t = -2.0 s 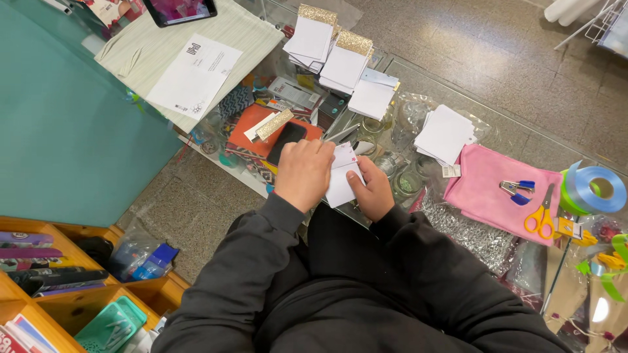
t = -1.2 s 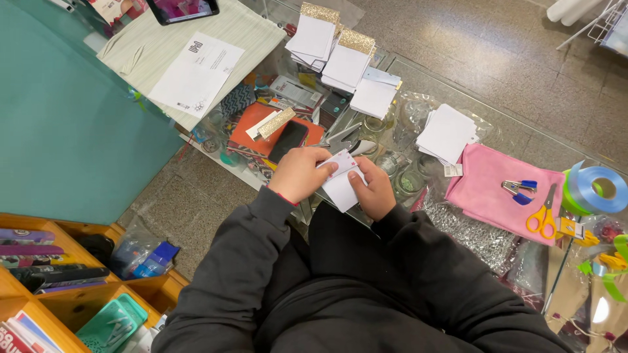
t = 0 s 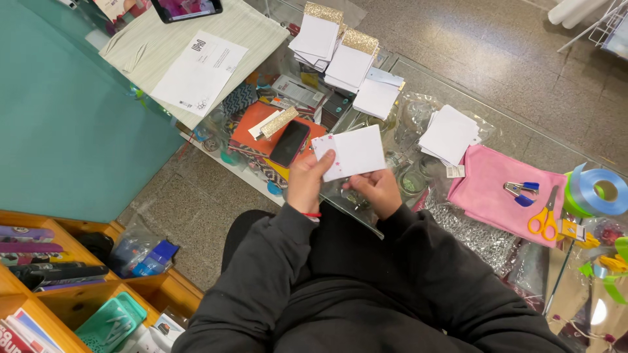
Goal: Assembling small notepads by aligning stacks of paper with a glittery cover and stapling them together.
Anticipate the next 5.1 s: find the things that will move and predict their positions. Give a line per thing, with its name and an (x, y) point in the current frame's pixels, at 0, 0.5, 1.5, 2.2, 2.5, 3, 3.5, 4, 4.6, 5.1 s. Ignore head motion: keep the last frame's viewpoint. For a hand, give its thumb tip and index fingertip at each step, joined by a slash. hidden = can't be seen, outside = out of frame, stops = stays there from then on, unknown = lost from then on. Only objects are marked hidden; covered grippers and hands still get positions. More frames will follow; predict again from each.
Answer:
white notepad with pink-dotted cover: (349, 152) (363, 158) (344, 159) (351, 152) stops
left hand: (332, 153)/(336, 160) (340, 154)/(340, 156) (335, 180)/(334, 169) (345, 172)/(338, 162) stops
right hand: (349, 174)/(347, 168) (344, 178)/(345, 178) (344, 176)/(343, 173) (352, 167)/(352, 162) (352, 170)/(352, 164) (357, 164)/(355, 161) (356, 166)/(354, 161) (362, 162)/(355, 162) (367, 160)/(357, 168) (360, 163)/(353, 165)

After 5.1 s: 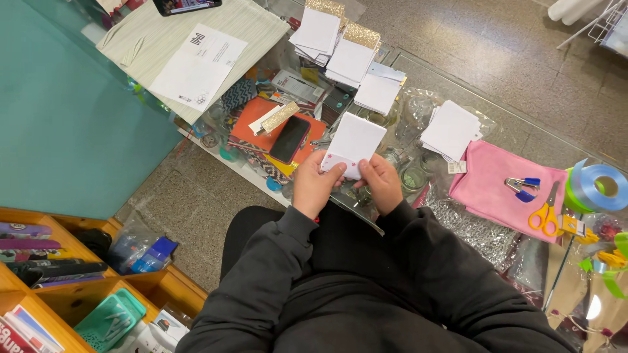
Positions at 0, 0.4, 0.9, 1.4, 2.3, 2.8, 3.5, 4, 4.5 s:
white notepad with pink-dotted cover: (353, 145) (354, 145) (349, 150) (340, 156) (284, 124) (317, 118) (335, 109) (339, 105) (334, 109)
black and silver stapler: (322, 143) (322, 143) (322, 143) (328, 147) (337, 152) (350, 158) (360, 151) stops
left hand: (343, 165)/(338, 155) (342, 164)/(338, 155) (347, 177)/(339, 158) (339, 177)/(335, 163) (300, 141)/(291, 137) (333, 135)/(323, 133) (349, 131)/(339, 128) (400, 176)/(372, 142) (391, 170)/(369, 146)
right hand: (362, 159)/(354, 161) (353, 166)/(353, 160) (351, 168)/(351, 164) (345, 169)/(347, 170) (332, 169)/(346, 143) (346, 167)/(349, 149) (356, 156)/(356, 163) stops

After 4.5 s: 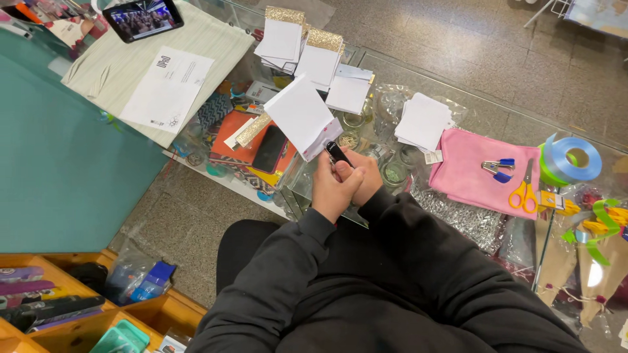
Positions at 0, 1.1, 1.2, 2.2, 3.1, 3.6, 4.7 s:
white notepad with pink-dotted cover: (303, 117) (279, 119) (280, 122) (318, 143) (350, 85) stops
black and silver stapler: (338, 155) (316, 167) (316, 169) (335, 151) stops
left hand: (368, 170)/(344, 148) (288, 143)/(283, 144) (288, 146)/(281, 147) (307, 145)/(317, 128) (361, 199)/(365, 195) (361, 199)/(364, 196) (349, 177)/(352, 174)
right hand: (336, 159)/(335, 171) (312, 185)/(330, 157) (312, 187)/(331, 158) (329, 147)/(330, 143) (349, 94)/(373, 85) (350, 95)/(360, 83) (418, 146)/(419, 136)

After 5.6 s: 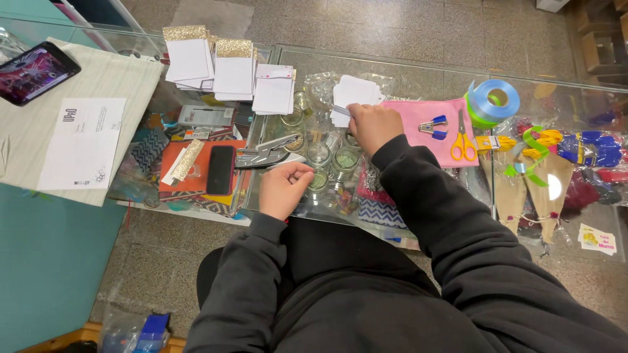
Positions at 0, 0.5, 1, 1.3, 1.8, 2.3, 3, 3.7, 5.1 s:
small stack of white paper: (345, 110) (330, 106) (280, 157) (291, 165) (292, 164) (292, 164) (285, 173) stops
gold glitter cover strip: (187, 160) (187, 160) (187, 160) (187, 160) (187, 160) (187, 160) (207, 152) (177, 146) (245, 161)
left hand: (308, 176)/(312, 172) (296, 162)/(310, 165) (287, 160)/(284, 157) (297, 170)/(295, 161) (295, 172)/(288, 155) (293, 174)/(288, 160) (215, 165)/(197, 152) (177, 156)/(169, 147) (244, 172)/(247, 157)
right hand: (352, 120)/(355, 116) (351, 120)/(339, 108) (299, 184)/(292, 159) (309, 176)/(305, 141) (310, 175)/(300, 143) (305, 163)/(306, 162) (299, 166)/(295, 168) (298, 168)/(294, 169) (298, 170)/(295, 162)

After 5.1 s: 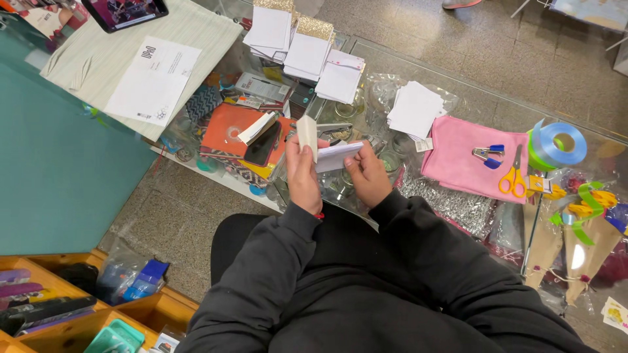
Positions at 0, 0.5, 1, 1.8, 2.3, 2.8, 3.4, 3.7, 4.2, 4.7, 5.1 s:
small stack of white paper: (338, 157) (339, 156) (341, 153) (341, 157) (335, 166) (337, 170) (338, 171) (339, 164) (339, 160) (340, 162) (337, 166)
gold glitter cover strip: (307, 135) (289, 146) (311, 161) (287, 136) (324, 143) (330, 147) (327, 147) (328, 145) (327, 147) (328, 149) (323, 159)
left hand: (305, 146)/(309, 133) (296, 150)/(304, 144) (319, 166)/(331, 172) (294, 146)/(306, 142) (316, 129)/(328, 127) (334, 155)/(336, 136) (332, 154)/(332, 148) (333, 152)/(332, 146) (333, 154)/(329, 150) (334, 155)/(332, 154) (329, 155)/(322, 162)
right hand: (349, 159)/(348, 152) (350, 158)/(349, 155) (347, 161)/(351, 152) (351, 157)/(350, 152) (344, 168)/(342, 135) (345, 170)/(343, 132) (344, 170)/(342, 135) (319, 184)/(344, 137) (323, 182)/(341, 136) (324, 182)/(342, 139) (327, 188)/(336, 143)

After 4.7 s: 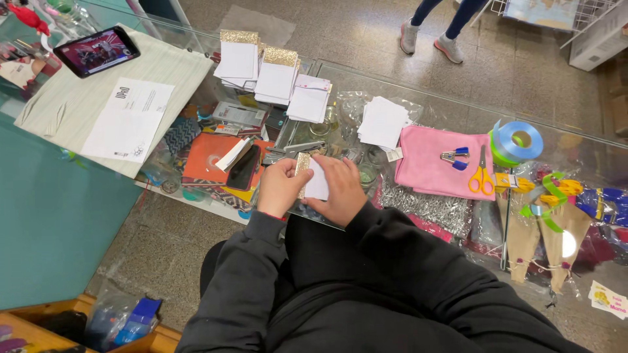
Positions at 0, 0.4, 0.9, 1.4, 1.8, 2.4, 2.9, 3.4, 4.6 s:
black and silver stapler: (292, 151) (292, 151) (292, 151) (292, 151) (292, 151) (279, 169) (282, 170) (299, 165) (300, 160)
small stack of white paper: (315, 180) (313, 184) (303, 149) (319, 154) (299, 149) (248, 140) (250, 127) (262, 126) (275, 127)
gold glitter cover strip: (301, 169) (298, 179) (291, 172) (309, 182) (301, 178) (276, 155) (276, 144) (289, 144) (300, 146)
left hand: (308, 174)/(306, 173) (304, 174)/(299, 182) (289, 164)/(285, 161) (311, 174)/(304, 168) (295, 169)/(292, 166) (265, 159)/(258, 156) (265, 149)/(260, 148) (277, 149)/(271, 147) (289, 152)/(284, 150)
right hand: (301, 201)/(314, 158) (306, 207)/(308, 163) (310, 191)/(340, 140) (319, 173)/(328, 145) (326, 172)/(326, 148) (280, 176)/(294, 145) (291, 180)/(296, 158) (299, 176)/(298, 159) (304, 170)/(306, 173)

